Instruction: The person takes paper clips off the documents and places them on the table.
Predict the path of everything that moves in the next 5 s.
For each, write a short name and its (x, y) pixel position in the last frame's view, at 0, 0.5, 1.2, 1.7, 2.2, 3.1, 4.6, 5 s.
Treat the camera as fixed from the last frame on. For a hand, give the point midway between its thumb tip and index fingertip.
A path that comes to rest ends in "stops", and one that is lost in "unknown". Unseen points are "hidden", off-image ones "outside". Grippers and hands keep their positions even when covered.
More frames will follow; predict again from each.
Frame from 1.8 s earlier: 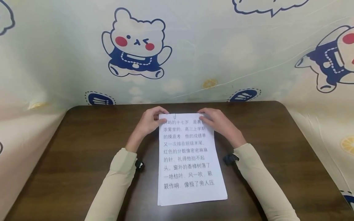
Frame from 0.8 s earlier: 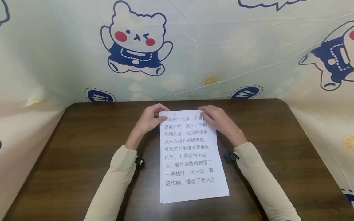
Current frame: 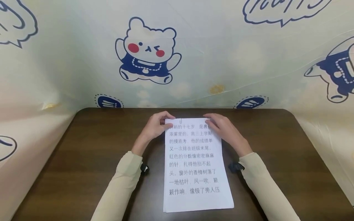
yellow paper clip: (208, 119) (209, 118) (208, 117) (207, 116) (208, 115) (210, 113) (232, 124) (234, 129)
right hand: (200, 120) (200, 119) (200, 118) (201, 117) (201, 115) (204, 112) (227, 124) (230, 128)

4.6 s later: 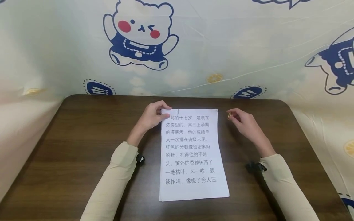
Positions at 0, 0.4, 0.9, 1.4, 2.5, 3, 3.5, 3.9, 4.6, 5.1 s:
right hand: (224, 115) (226, 120) (227, 121) (228, 120) (212, 102) (202, 102) (193, 101) (188, 102) (181, 103) (174, 109)

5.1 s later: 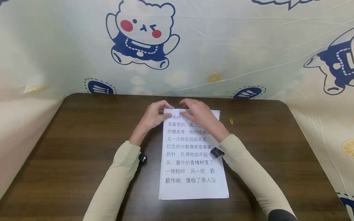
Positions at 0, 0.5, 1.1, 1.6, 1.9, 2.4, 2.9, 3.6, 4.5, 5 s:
green paper clip: (180, 111) (180, 111) (181, 111) (180, 111) (180, 110) (181, 111) (179, 110) (179, 109) (181, 105) (188, 99)
right hand: (175, 108) (173, 110) (173, 111) (172, 111) (173, 111) (174, 111) (173, 110) (172, 108) (175, 104) (182, 99)

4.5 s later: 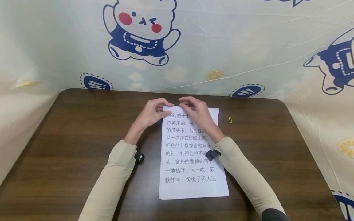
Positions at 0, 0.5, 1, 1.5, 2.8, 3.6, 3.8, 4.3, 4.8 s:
green paper clip: (180, 103) (188, 97) (204, 97) (223, 102) (235, 118) stops
right hand: (174, 102) (182, 97) (198, 96) (219, 102) (231, 118) (230, 117) (231, 117) (232, 117) (235, 114)

